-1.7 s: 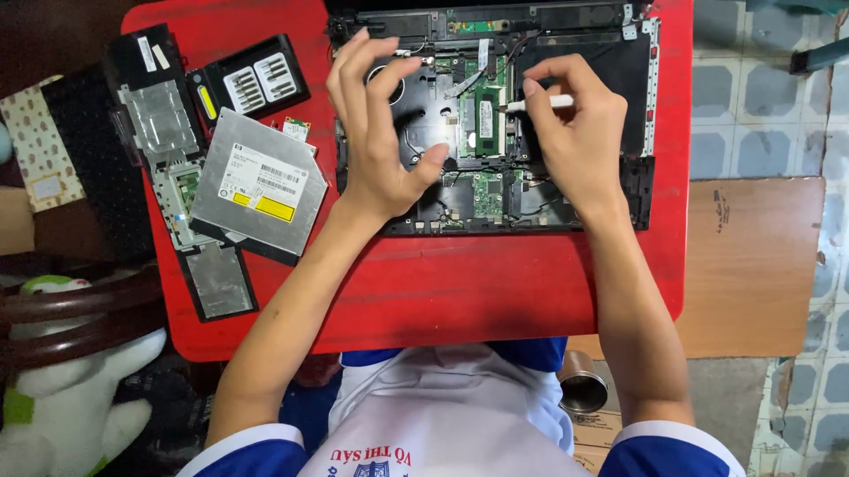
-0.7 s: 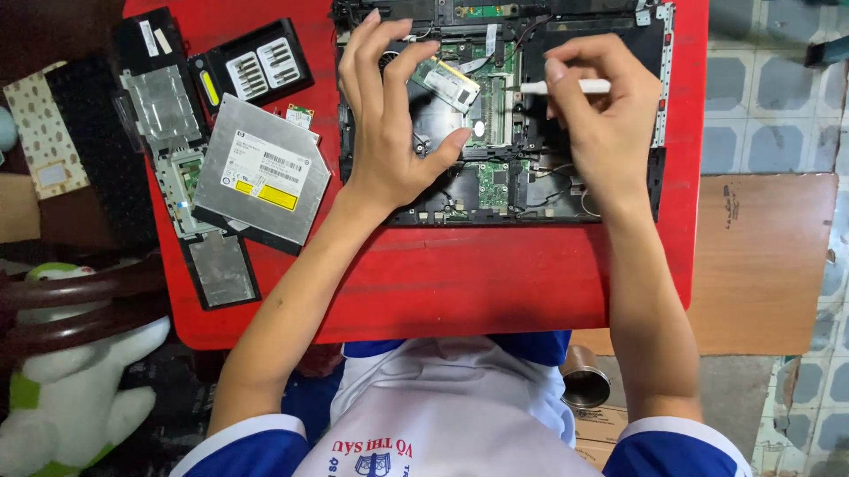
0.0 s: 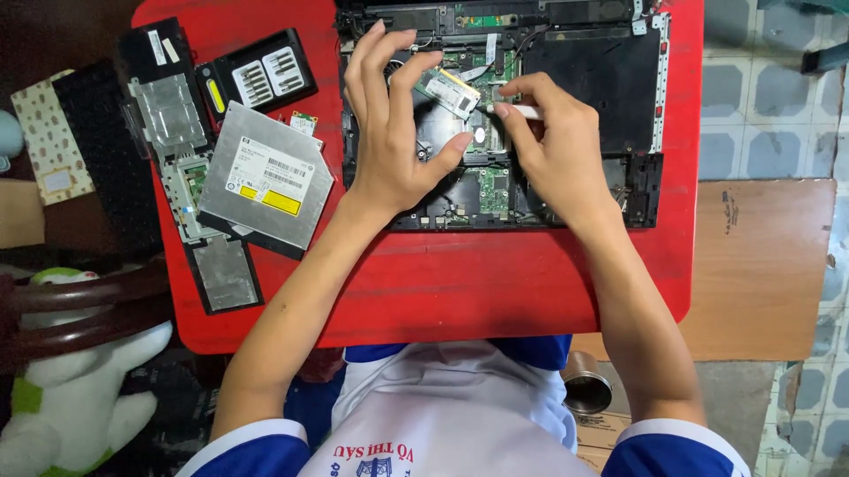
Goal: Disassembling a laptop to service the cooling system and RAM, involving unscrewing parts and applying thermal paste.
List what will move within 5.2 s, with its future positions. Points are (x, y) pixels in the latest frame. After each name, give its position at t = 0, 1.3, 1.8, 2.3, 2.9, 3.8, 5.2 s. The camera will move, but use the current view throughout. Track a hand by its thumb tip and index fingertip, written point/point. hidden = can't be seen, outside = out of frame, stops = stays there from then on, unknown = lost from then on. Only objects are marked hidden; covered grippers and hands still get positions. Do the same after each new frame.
white precision screwdriver: (523, 111) (525, 135) (528, 137) (529, 93) (518, 95) (531, 110) (548, 104)
green RAM module with white label: (448, 91) hidden hidden hidden hidden (370, 107) (370, 107)
left hand: (469, 130)/(439, 58) (463, 127)/(441, 59) (464, 130)/(442, 60) (465, 132)/(442, 60) (466, 133)/(444, 63) (472, 122)/(457, 133) (491, 153)/(501, 105)
right hand: (503, 104)/(503, 99) (492, 125)/(505, 139) (490, 133)/(508, 147) (521, 93)/(512, 83) (510, 97)/(500, 88) (528, 112)/(512, 108) (528, 98)/(521, 105)

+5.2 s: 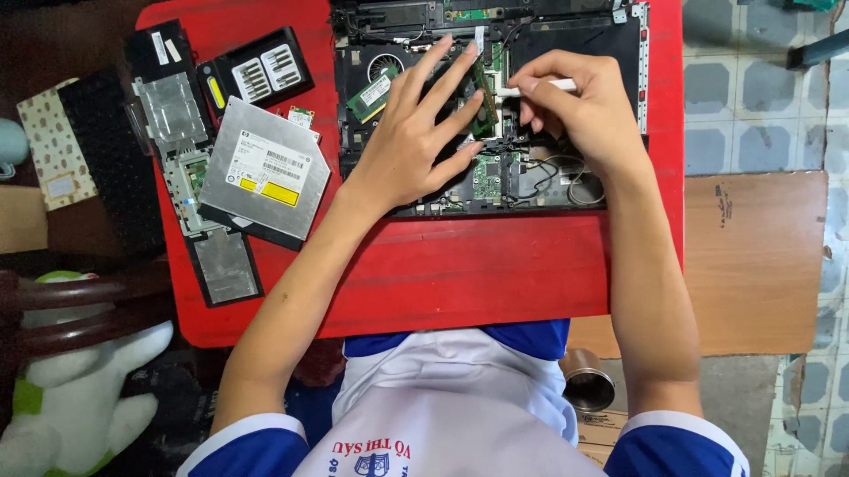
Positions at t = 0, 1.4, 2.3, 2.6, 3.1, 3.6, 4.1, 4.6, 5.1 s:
white precision screwdriver: (539, 87) (557, 107) (521, 95) (512, 93) (475, 87) (492, 125) (483, 92) (512, 65) (554, 33)
green RAM module with oval sticker: (486, 97) (474, 150) (422, 101) (423, 99) (439, 110) (446, 123) (463, 106) (439, 100) (470, 89)
left hand: (486, 138)/(493, 86) (480, 138)/(470, 105) (438, 98)/(437, 90) (435, 102)/(433, 94) (435, 111)/(436, 121) (439, 121)/(441, 116) (445, 119)/(442, 103) (437, 101)/(427, 115) (463, 93)/(449, 110)
right hand: (519, 82)/(513, 90) (542, 100)/(534, 110) (504, 94)/(497, 91) (494, 95)/(487, 83) (480, 118)/(463, 112) (473, 140)/(467, 134) (472, 133)/(475, 123) (506, 94)/(503, 77) (557, 49)/(557, 15)

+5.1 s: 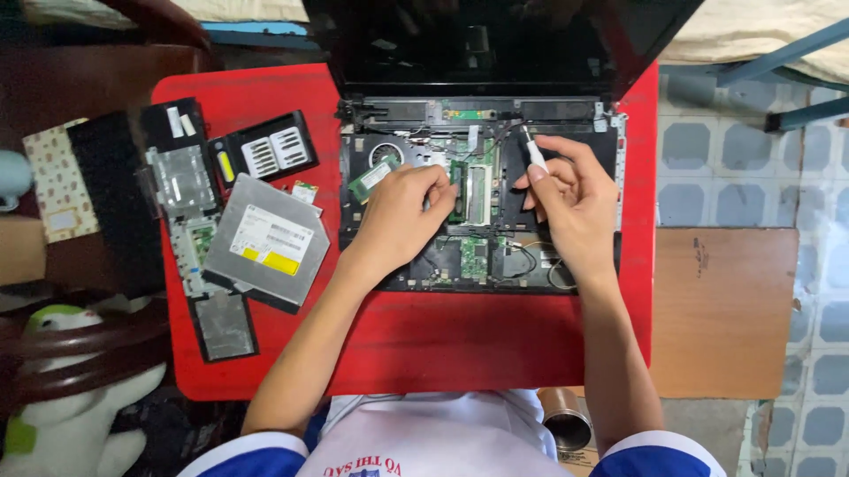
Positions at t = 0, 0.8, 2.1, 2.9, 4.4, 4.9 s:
white precision screwdriver: (535, 154) (540, 157) (529, 157) (523, 162) (517, 163) (516, 165)
left hand: (452, 194)/(439, 207) (458, 193)/(445, 211) (452, 190)/(446, 211) (454, 185)/(454, 194) (455, 189)/(443, 188) (438, 189)/(430, 185)
right hand: (536, 168)/(538, 138) (548, 164)/(535, 134) (535, 168)/(534, 136) (526, 165)/(530, 148) (521, 174)/(522, 147) (519, 175)/(522, 146)

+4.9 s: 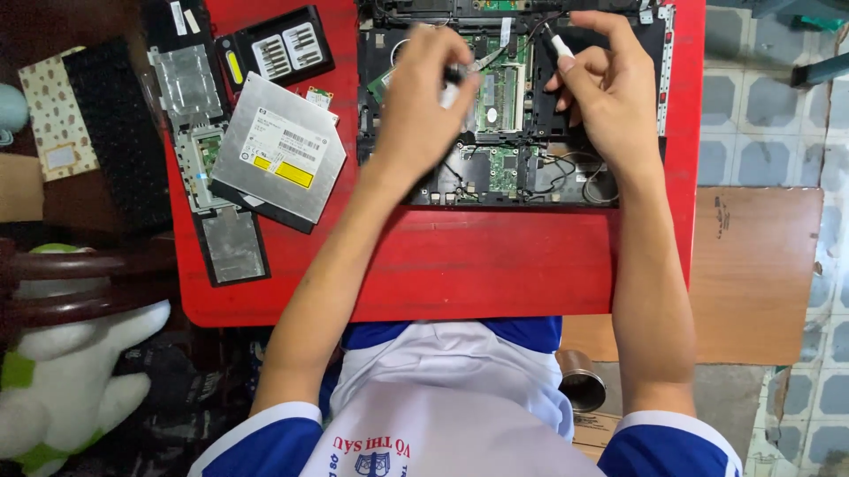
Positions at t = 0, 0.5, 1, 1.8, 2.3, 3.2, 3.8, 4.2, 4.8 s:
green RAM module with white label: (379, 86) (397, 79) (439, 86) (510, 95) stops
left hand: (472, 80)/(465, 69) (404, 95)/(383, 76) (433, 86)/(429, 90) (505, 92)/(497, 109) stops
right hand: (563, 59)/(570, 23) (562, 62)/(568, 27) (564, 63)/(571, 28) (565, 62)/(592, 6) (565, 61)/(582, 19) stops

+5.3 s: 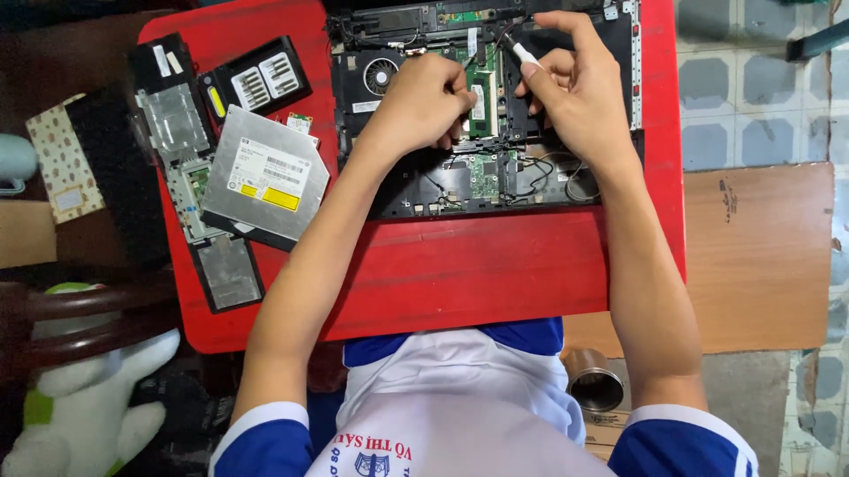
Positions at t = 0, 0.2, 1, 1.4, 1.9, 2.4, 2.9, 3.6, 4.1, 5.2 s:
white precision screwdriver: (524, 56) (522, 59) (527, 58) (549, 56) (576, 28) (557, 54) (563, 50) (557, 46) (547, 46) (553, 38)
left hand: (471, 97)/(459, 113) (464, 94)/(454, 106) (459, 100)/(459, 107) (432, 105)/(429, 98) (408, 108)/(413, 106) (408, 101)/(408, 92) (418, 110)/(412, 83) (446, 129)/(449, 95) (471, 122)/(465, 88) (465, 117)/(461, 85)
right hand: (524, 67)/(533, 26) (522, 71)/(530, 28) (527, 66)/(536, 26) (536, 49)/(554, 40) (556, 25)/(564, 11) (544, 53)/(549, 24) (547, 40)/(552, 21) (543, 35)/(541, 16) (541, 35)/(536, 27) (539, 22)/(539, 16)

